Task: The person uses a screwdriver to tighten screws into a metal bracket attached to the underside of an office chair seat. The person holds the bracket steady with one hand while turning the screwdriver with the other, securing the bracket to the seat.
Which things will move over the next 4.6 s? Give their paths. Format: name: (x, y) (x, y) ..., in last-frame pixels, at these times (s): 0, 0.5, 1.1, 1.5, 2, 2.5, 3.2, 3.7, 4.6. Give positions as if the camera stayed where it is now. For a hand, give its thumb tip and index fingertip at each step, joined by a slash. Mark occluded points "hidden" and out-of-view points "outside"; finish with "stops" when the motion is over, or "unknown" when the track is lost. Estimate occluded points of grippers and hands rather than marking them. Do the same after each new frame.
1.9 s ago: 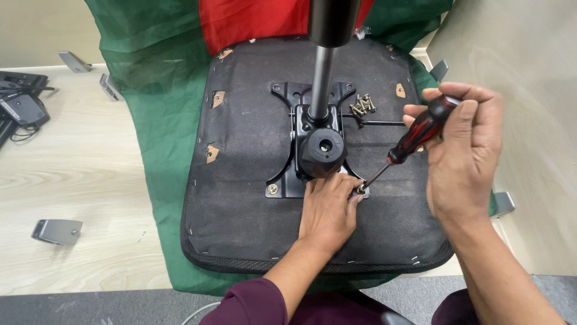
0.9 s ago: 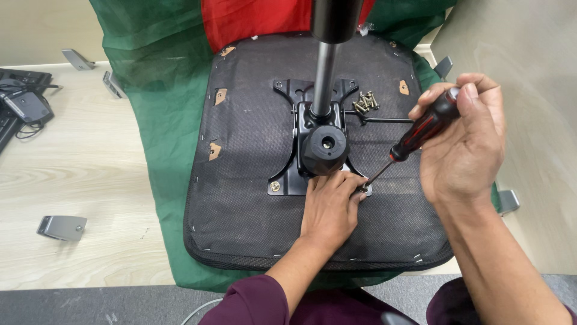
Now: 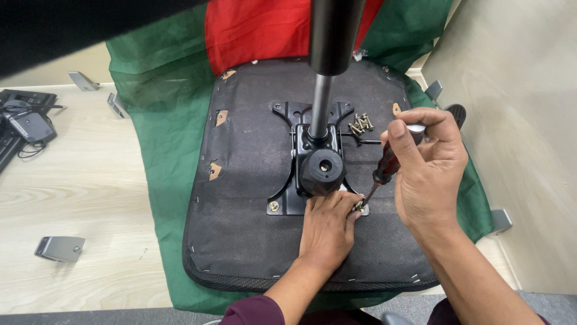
red and black screwdriver: (389, 165) (390, 162) (390, 166) (397, 162) (393, 165) (399, 162) (408, 171) (406, 175) (394, 166)
right hand: (403, 126)/(406, 121) (408, 108)/(410, 111) (402, 129)/(407, 128) (441, 118)/(429, 113) (444, 125)/(418, 123) (439, 119)/(432, 108) (440, 126)/(426, 145) (449, 114)/(430, 150) (447, 101)/(411, 129)

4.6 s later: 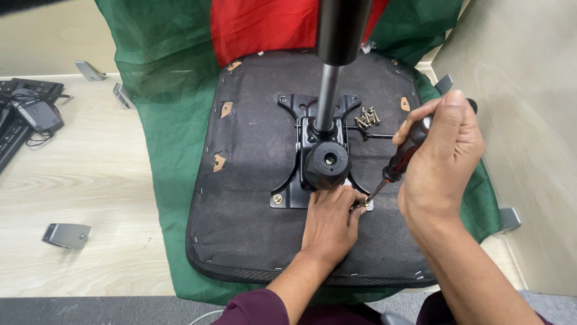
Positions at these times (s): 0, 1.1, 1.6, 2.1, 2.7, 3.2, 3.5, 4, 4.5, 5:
red and black screwdriver: (400, 161) (403, 177) (404, 172) (406, 173) (412, 181) (417, 181) (434, 177) (450, 181) (454, 186) (470, 192)
left hand: (363, 209)/(363, 199) (361, 210)/(364, 194) (362, 209)/(364, 198) (364, 208)/(363, 201) (374, 207)/(362, 203) (371, 204)/(364, 200) (373, 205)/(359, 203) (374, 206)/(367, 201) (378, 206)/(363, 197) (372, 203)/(363, 198)
right hand: (458, 93)/(419, 123) (451, 95)/(430, 154) (461, 99)/(426, 129) (447, 103)/(435, 147) (455, 115)/(440, 159) (468, 114)/(449, 165) (501, 108)/(475, 164) (495, 110)/(478, 161) (483, 114)/(474, 157) (500, 118)/(494, 160)

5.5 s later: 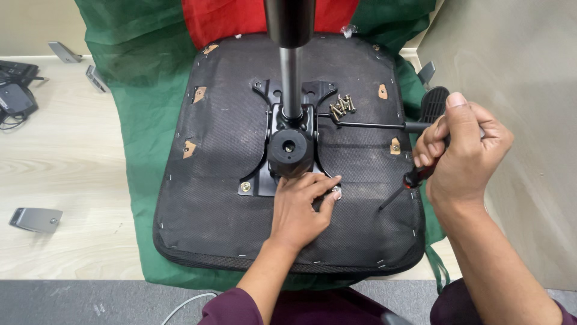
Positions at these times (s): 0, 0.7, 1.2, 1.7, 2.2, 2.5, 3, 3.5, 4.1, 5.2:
brass screw: (336, 191) (347, 182) (350, 189) (346, 183) stops
left hand: (337, 195)/(339, 181) (355, 184)/(344, 179) (351, 192)/(351, 182) (348, 184)/(345, 179) (346, 189)/(341, 179) (345, 188)/(340, 186) (350, 192)/(344, 180) (354, 192)/(338, 186) (352, 195)/(338, 186) (348, 190)/(342, 183)
right hand: (457, 95)/(445, 138) (428, 106)/(428, 142) (446, 107)/(441, 146) (450, 99)/(441, 141) (448, 100)/(440, 140) (446, 98)/(438, 138) (440, 97)/(433, 139) (434, 97)/(430, 139) stops

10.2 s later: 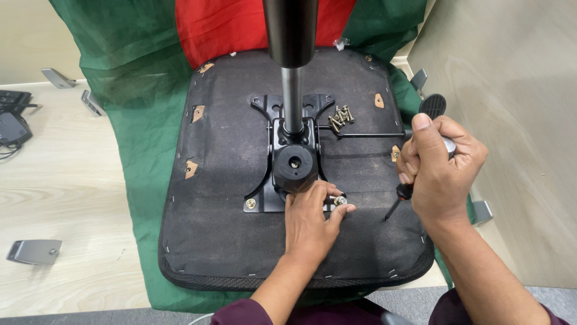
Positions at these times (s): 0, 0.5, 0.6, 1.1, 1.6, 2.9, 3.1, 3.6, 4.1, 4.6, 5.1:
right hand: (419, 117)/(420, 156) (418, 118)/(418, 155) (416, 119)/(419, 156) (414, 119)/(418, 156) (406, 122)/(410, 158) (414, 118)/(416, 155) (414, 118)/(416, 155) (418, 115)/(420, 153) (416, 115)/(417, 152) (403, 121)/(409, 154) (404, 124)/(409, 158)

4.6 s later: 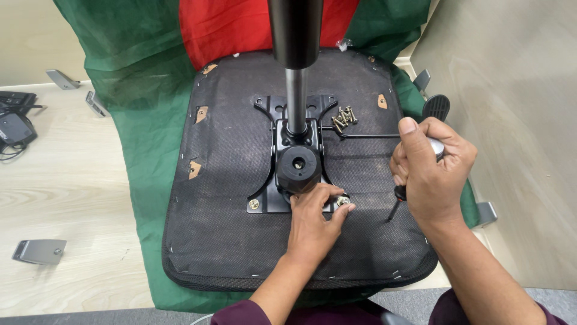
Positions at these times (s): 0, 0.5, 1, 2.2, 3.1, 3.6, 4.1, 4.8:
left hand: (353, 208)/(340, 196) (353, 205)/(343, 203) (350, 208)/(345, 191) (345, 204)/(356, 200) (343, 209)/(358, 196) (356, 205)/(351, 198) (350, 206)/(347, 187) (357, 203)/(340, 204)
right hand: (406, 122)/(411, 155) (407, 125)/(412, 159) (408, 124)/(413, 159) (416, 121)/(418, 158) stops

